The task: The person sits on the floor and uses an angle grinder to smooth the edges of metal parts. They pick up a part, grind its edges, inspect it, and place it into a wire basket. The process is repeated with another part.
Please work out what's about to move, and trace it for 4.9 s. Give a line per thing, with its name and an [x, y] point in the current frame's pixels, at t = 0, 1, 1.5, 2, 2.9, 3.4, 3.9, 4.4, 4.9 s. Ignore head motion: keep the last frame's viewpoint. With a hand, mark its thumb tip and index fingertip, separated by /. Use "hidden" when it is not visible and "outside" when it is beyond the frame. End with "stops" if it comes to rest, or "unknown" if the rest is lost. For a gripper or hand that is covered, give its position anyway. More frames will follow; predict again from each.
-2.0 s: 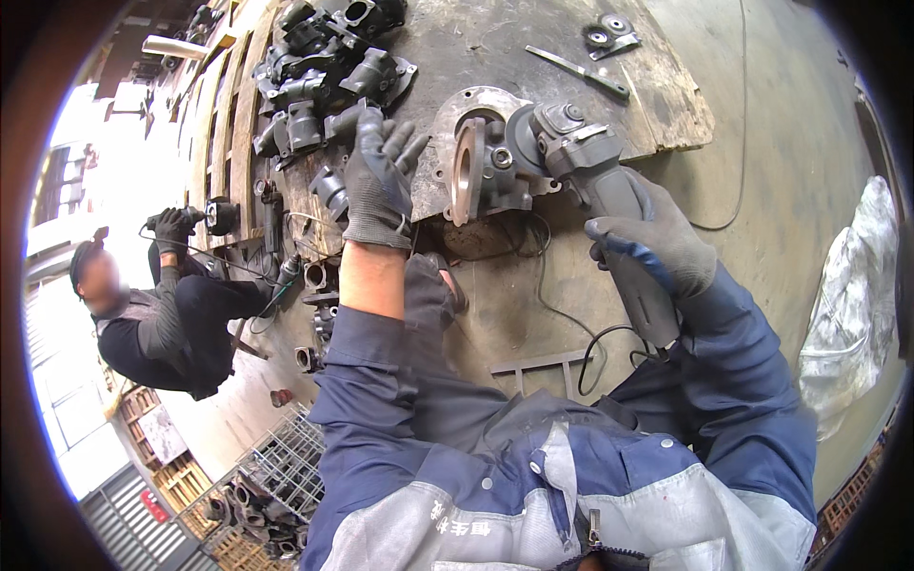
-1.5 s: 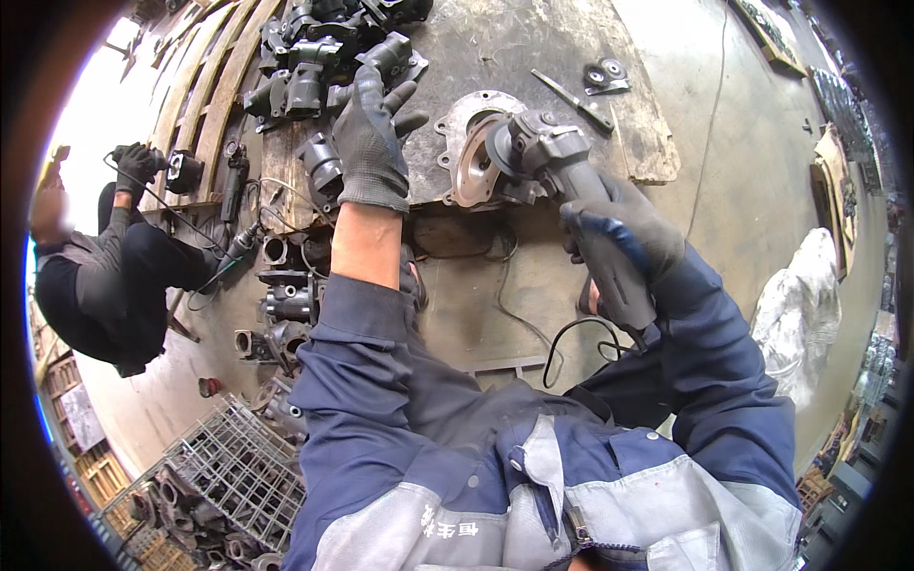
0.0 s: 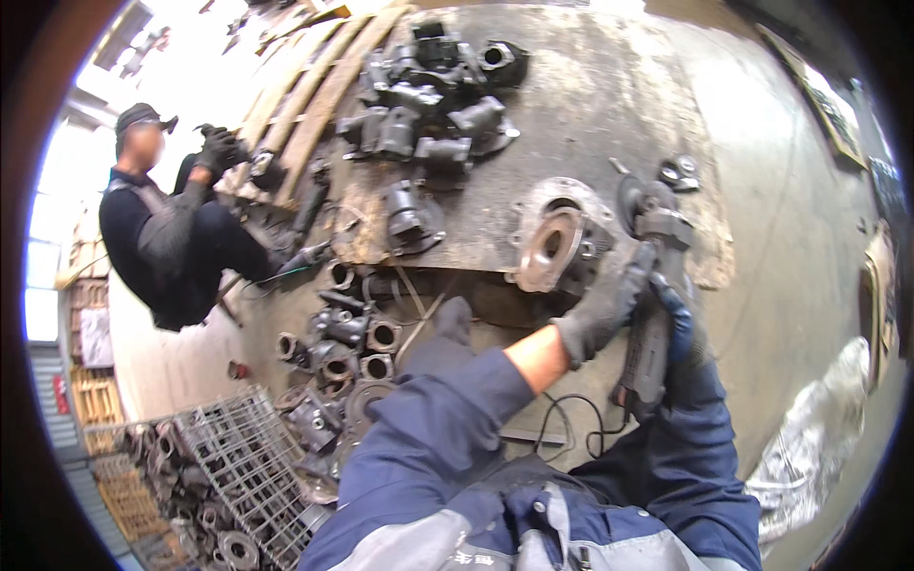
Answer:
angle grinder: [657, 278] [656, 290] [678, 277] [679, 254] [714, 238] [713, 229] stops
flat metal hand file: [618, 167] [618, 167] [618, 167] [618, 167] [618, 167] [618, 167] [618, 167] [640, 172] [628, 199]
left hand: [650, 254]/[656, 263] [664, 277]/[659, 283] [647, 258]/[658, 258] [633, 236]/[644, 232] [659, 318]/[652, 300] [639, 369]/[636, 343] [651, 378]/[641, 355] [647, 375]/[636, 351] [645, 387]/[637, 368]
right hand: [655, 280]/[648, 266] [657, 297]/[652, 270] [643, 303]/[656, 246] [635, 312]/[635, 274] [688, 282]/[682, 281] [700, 260]/[705, 272] [703, 272]/[723, 272] [648, 219]/[661, 202] [635, 220]/[636, 212]

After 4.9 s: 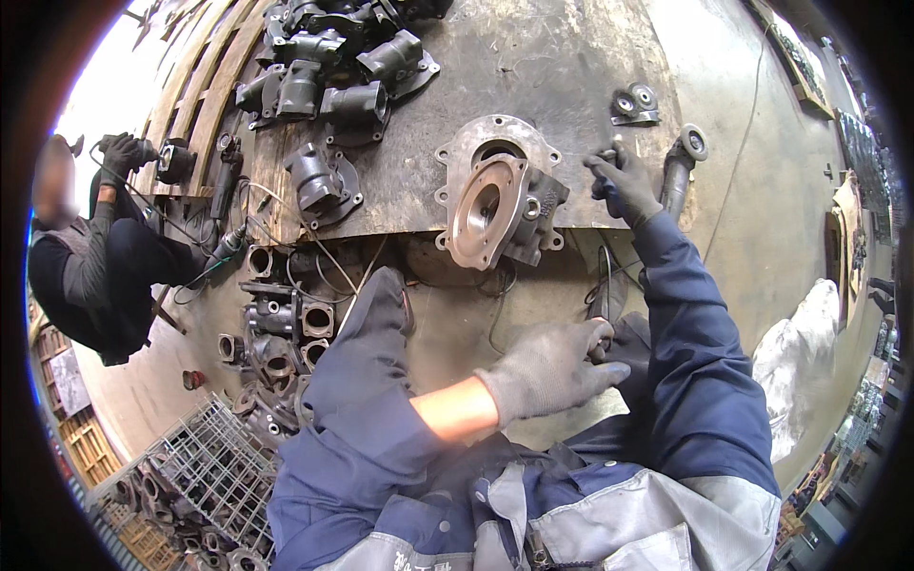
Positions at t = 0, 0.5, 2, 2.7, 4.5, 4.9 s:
flat metal hand file: [597, 158] [495, 141] hidden hidden hidden hidden
flanged cast metal housing: [503, 213] [496, 212] [476, 183] [356, 329] [397, 389] [415, 386]
left hand: [615, 376]/[603, 349] [547, 267]/[519, 262] [365, 189]/[453, 132] [296, 259]/[379, 200] [376, 247]/[457, 207] [380, 244]/[457, 202]
right hand: [589, 161]/[590, 151] [534, 181]/[537, 181] [585, 328]/[592, 269] [542, 403]/[505, 363] [481, 406]/[478, 392] [486, 405]/[483, 393]

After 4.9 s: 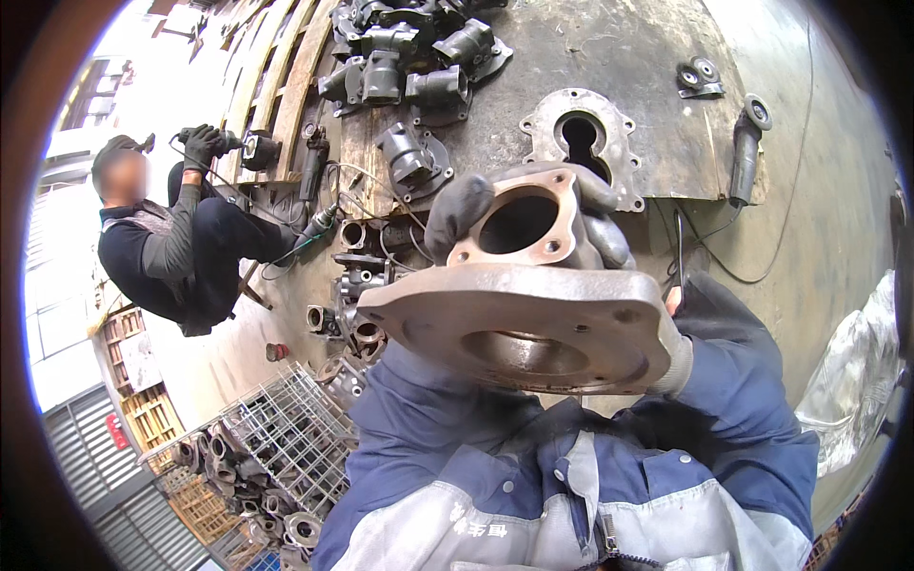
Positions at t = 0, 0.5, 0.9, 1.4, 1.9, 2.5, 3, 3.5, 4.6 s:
flanged cast metal housing: [514, 281] [511, 268] [509, 267] [516, 279] [513, 266] [521, 270] [519, 265] [523, 268] [539, 189]
left hand: [482, 174]/[544, 146] [491, 169]/[549, 143] [501, 174]/[560, 146] [498, 185]/[554, 157] [512, 182]/[563, 156] [516, 185]/[564, 159] [517, 180]/[564, 152] [507, 187]/[552, 157] [473, 192]/[510, 159]
right hand: [573, 345]/[570, 335] [589, 353]/[582, 341] [581, 343]/[584, 332] [593, 345]/[600, 337] [596, 336]/[595, 326] [598, 339]/[597, 327] [599, 337]/[591, 320] [606, 341]/[593, 323] [632, 301]/[629, 293]

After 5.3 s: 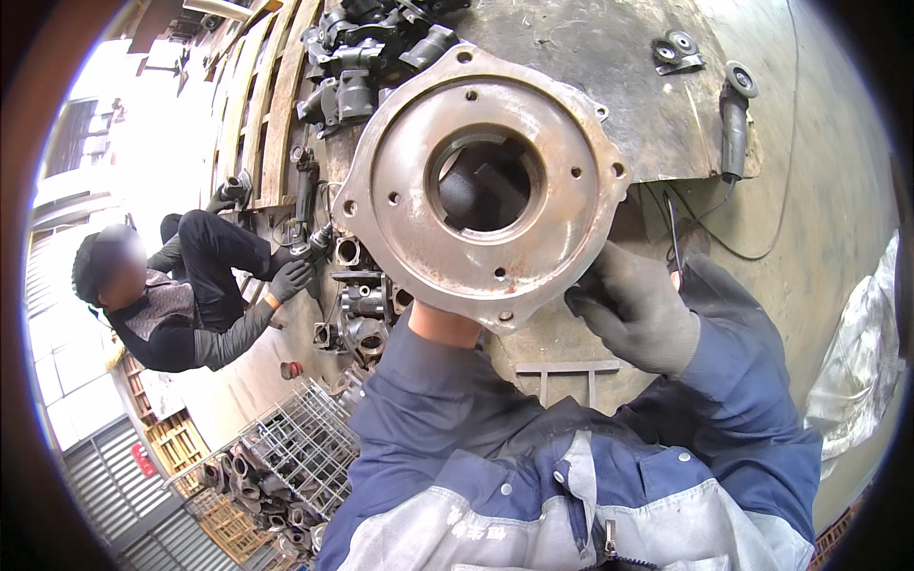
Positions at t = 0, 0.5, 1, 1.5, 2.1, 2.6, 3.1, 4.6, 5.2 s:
flat metal hand file: hidden hidden hidden [666, 191] [640, 189] [611, 221] [608, 240] [655, 82] [655, 82]
flanged cast metal housing: [483, 188] [491, 204] [482, 223] [477, 215] [545, 153] [561, 161] [568, 197] [557, 155] [601, 137]
left hand: [431, 198]/[466, 162] [434, 220]/[465, 181] [468, 247]/[459, 191] [425, 189]/[452, 170] [517, 116]/[520, 111] [538, 143]/[544, 118] [543, 170]/[551, 140] [552, 136]/[545, 115] [548, 100]/[557, 102]
right hand: [581, 303]/[567, 250] [573, 317]/[553, 297] [614, 314]/[587, 279] [668, 244]/[669, 179] [671, 237]/[664, 194] [658, 247]/[642, 213] [625, 252]/[612, 230] [704, 166]/[697, 132] [651, 205]/[680, 113]

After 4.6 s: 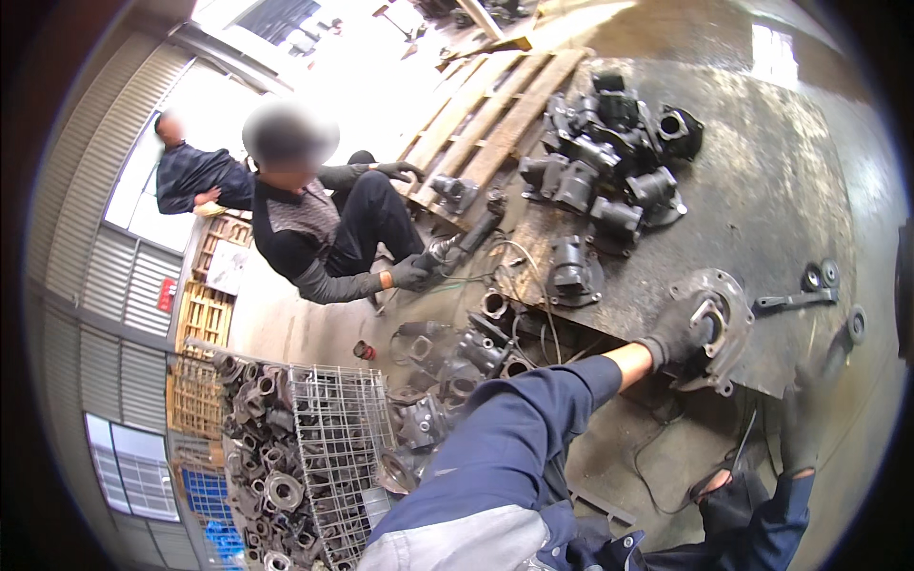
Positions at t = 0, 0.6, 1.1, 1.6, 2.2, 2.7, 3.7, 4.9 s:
flanged cast metal housing: [703, 335] [740, 341] [553, 391] [384, 410] [414, 399] [404, 409] [404, 409] hidden
flanged cast metal housing: hidden hidden hidden hidden hidden hidden [286, 456] [710, 404]
left hand: [708, 321]/[712, 302] [724, 298]/[728, 302] [444, 428]/[470, 396] [359, 414]/[367, 404] [405, 395]/[402, 394] [290, 438]/[287, 434] [287, 465]/[285, 472] [654, 388]/[672, 367]
right hand: [793, 395]/[803, 367] [746, 410]/[799, 353] [631, 394]/[616, 366] [441, 436]/[443, 426] [703, 417]/[703, 414] [678, 408]/[680, 397] [740, 468]/[741, 465] [755, 404]/[738, 384]

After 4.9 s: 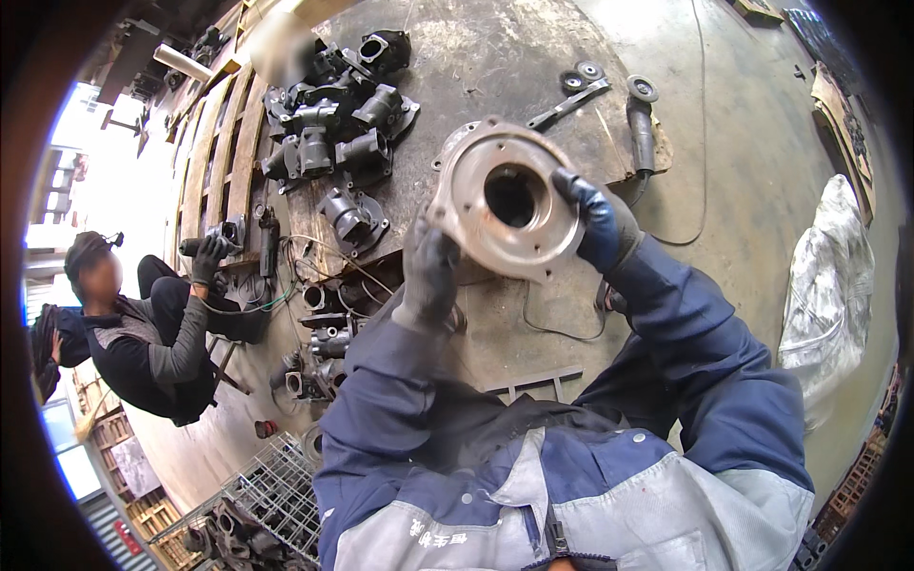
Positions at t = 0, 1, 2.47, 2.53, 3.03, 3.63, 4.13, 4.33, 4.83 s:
angle grinder: [640, 124] [640, 124] [546, 167] [541, 167] [572, 175] [582, 164] [565, 154] [549, 151] [559, 193]
flanged cast metal housing: [508, 200] [491, 165] [484, 154] stops
left hand: [455, 231]/[455, 203] [461, 155]/[455, 150] [539, 155]/[553, 151] [533, 149]/[556, 147] [551, 132]/[564, 152] [559, 138]/[568, 150] [472, 130]/[487, 155] [342, 136]/[375, 131] [295, 156]/[320, 147]
right hand: [562, 177]/[536, 178] [564, 150]/[569, 157] [546, 190]/[536, 163] [543, 188]/[540, 160] [562, 179]/[553, 181] [566, 185]/[563, 141] [538, 143]/[529, 139] [510, 134]/[509, 135] [535, 208]/[528, 185]

